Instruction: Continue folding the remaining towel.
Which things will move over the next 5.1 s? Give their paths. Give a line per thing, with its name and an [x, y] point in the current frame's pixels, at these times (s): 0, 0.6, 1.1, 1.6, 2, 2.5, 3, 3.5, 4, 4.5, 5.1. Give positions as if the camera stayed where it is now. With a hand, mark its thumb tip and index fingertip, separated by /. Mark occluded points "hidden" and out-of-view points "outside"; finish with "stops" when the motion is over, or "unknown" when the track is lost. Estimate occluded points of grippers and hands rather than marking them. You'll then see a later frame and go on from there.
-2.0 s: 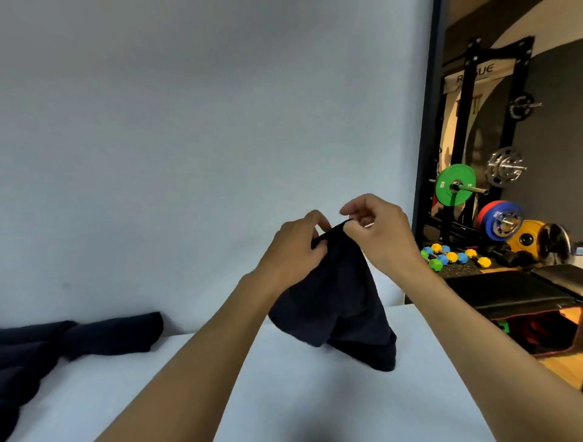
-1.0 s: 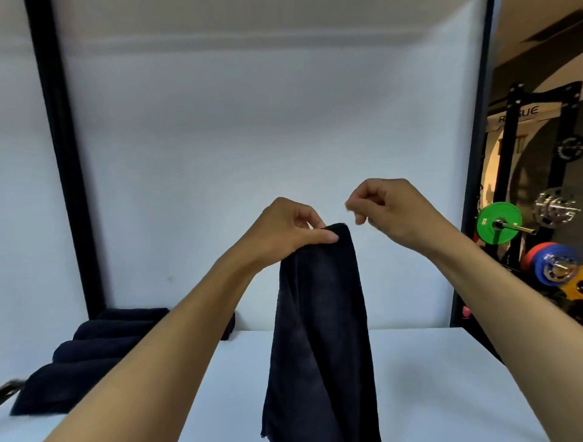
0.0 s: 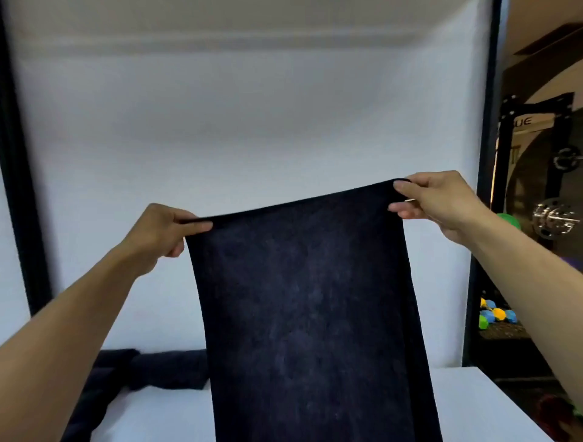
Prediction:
navy towel: [314, 328] [303, 208] [323, 281] [325, 179] [325, 272] [343, 426] outside outside outside outside [327, 440]
left hand: [210, 229]/[203, 232] [151, 36]/[155, 29] [196, 145]/[188, 149] outside [158, 116]/[170, 125] [256, 346]/[257, 360] [252, 387]/[246, 407] [241, 383]/[240, 396] [249, 391]/[240, 400] [261, 399]/[255, 405] [255, 360]/[257, 362]
right hand: [395, 183]/[394, 189] [486, 3]/[465, 20] [427, 137]/[428, 149] outside [520, 89]/[508, 104] [397, 335]/[403, 352] [390, 383]/[392, 398] [366, 362]/[367, 375] [377, 378]/[385, 388] [372, 377]/[380, 384] [382, 359]/[382, 359]

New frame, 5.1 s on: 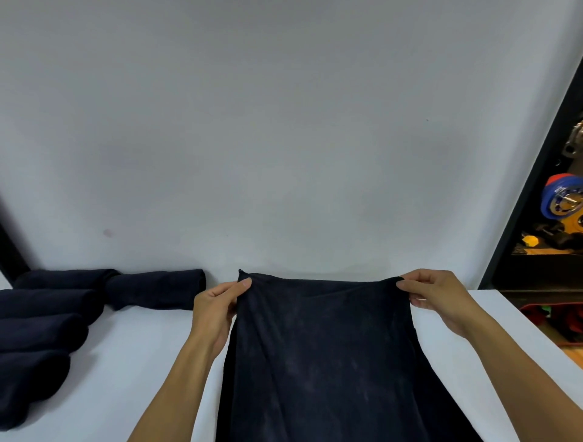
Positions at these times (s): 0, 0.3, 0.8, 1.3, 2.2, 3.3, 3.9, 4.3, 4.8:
navy towel: [332, 365] [332, 320] [318, 212] [342, 284] [331, 192] [322, 362] [325, 357] [315, 361] [328, 358]
left hand: [250, 283]/[253, 286] [223, 230]/[218, 232] [179, 119]/[181, 114] [211, 155]/[209, 145] [195, 123]/[195, 111] [247, 321]/[239, 322] [257, 307]/[245, 292] [293, 347]/[284, 313] [295, 361]/[297, 350]
right hand: [400, 283]/[400, 282] [433, 213]/[431, 207] [538, 88]/[517, 87] [485, 163]/[483, 143] [479, 112]/[480, 89] [393, 317]/[400, 313] [388, 305]/[397, 297] [324, 331]/[319, 311] [365, 330]/[366, 326]

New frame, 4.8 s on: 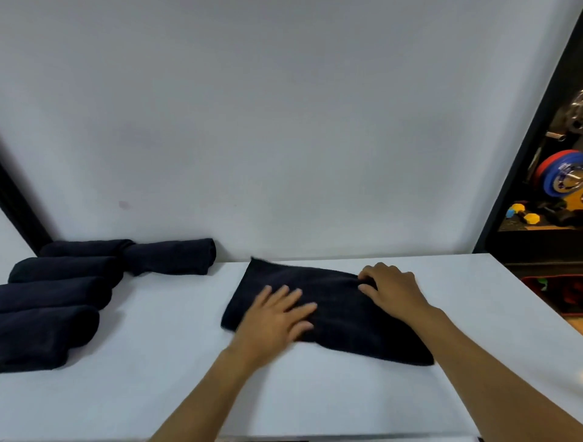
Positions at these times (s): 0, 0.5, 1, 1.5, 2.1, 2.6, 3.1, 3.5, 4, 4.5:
navy towel: [330, 312] [311, 340] [306, 360] [304, 353] [307, 346] [305, 334] [309, 324] [308, 316] [308, 310] [307, 304]
left hand: [301, 312]/[301, 305] [296, 333]/[292, 318] [277, 435]/[290, 407] [275, 386]/[271, 388] [264, 389]/[272, 364] [265, 360]/[274, 354] [280, 351]/[286, 345] [289, 360]/[281, 342] [292, 342]/[285, 325] [291, 308]/[289, 308]
right hand: [363, 287]/[365, 284] [344, 359]/[349, 350] outside/[349, 423] [358, 405]/[338, 399] [346, 391]/[346, 393] [339, 356]/[341, 368] [334, 377]/[335, 362] [333, 330]/[326, 331] [325, 329]/[323, 322] [319, 327]/[315, 310]

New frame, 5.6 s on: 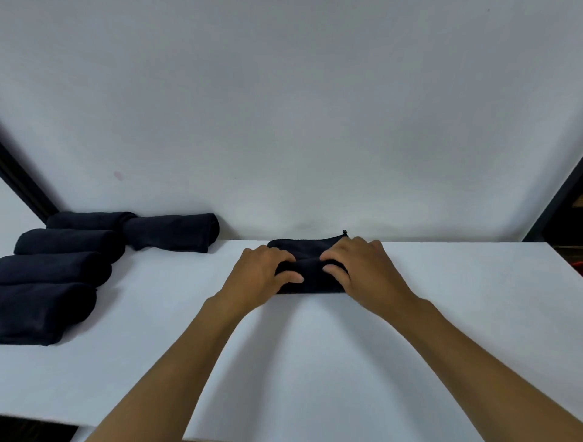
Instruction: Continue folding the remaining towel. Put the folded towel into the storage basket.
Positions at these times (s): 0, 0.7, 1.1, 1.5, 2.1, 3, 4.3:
navy towel: [310, 269] [315, 253] [318, 257] [313, 254] [172, 256] [155, 251] [151, 254]
left hand: [303, 269]/[297, 258] [306, 266]/[295, 252] [295, 274]/[296, 239] [294, 265]/[293, 238] [147, 266]/[151, 244] [135, 287]/[136, 253] outside
right hand: [322, 268]/[321, 259] [318, 259]/[318, 237] [319, 238]/[322, 242] [320, 267]/[318, 241] [167, 266]/[168, 233] [143, 286]/[137, 252] outside

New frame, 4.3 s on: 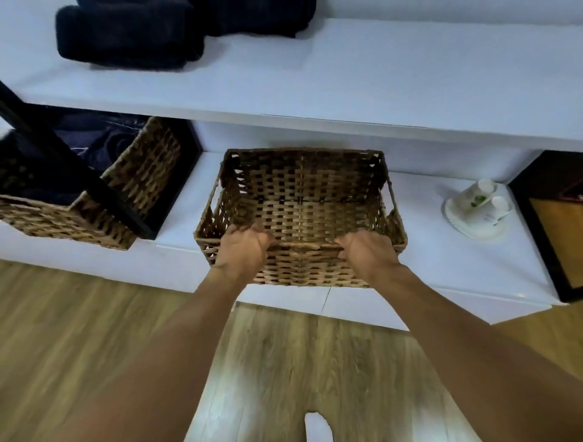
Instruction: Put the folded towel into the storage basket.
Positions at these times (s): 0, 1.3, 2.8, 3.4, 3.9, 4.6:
navy towel: [255, 16] [255, 16] [255, 4] outside outside outside
rectangular wicker basket: [302, 215] outside outside stops
left hand: [263, 244]/[270, 237] outside [218, 10]/outside outside outside outside
right hand: [343, 248]/[340, 248] outside [281, 12]/outside outside outside [436, 8]/outside

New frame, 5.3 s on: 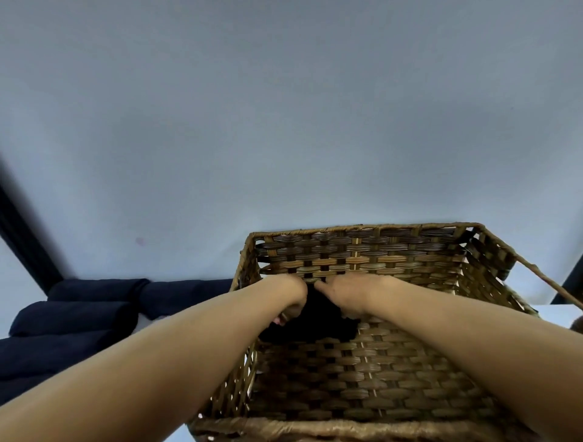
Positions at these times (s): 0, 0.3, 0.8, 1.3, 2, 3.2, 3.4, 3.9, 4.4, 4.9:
rolled navy towel: [185, 296] [185, 296] [185, 296] [185, 301] [175, 200] [408, 312] [409, 311] [395, 318] [356, 340] hidden
left hand: [281, 322]/[274, 306] [287, 255]/[290, 252] [157, 297]/[170, 281] [158, 293]/[172, 283] [167, 218]/[175, 192] [380, 318]/[375, 286] [379, 322]/[364, 288] [322, 318]/[330, 289] [195, 268]/[205, 256] outside
right hand: [348, 311]/[317, 286] [316, 261]/[309, 262] [178, 276]/[182, 267] [210, 294]/[217, 280] [226, 222]/[230, 197] [432, 303]/[417, 288] [421, 291]/[419, 287] [390, 320]/[375, 290] [216, 267]/[213, 256] [14, 436]/[24, 388]

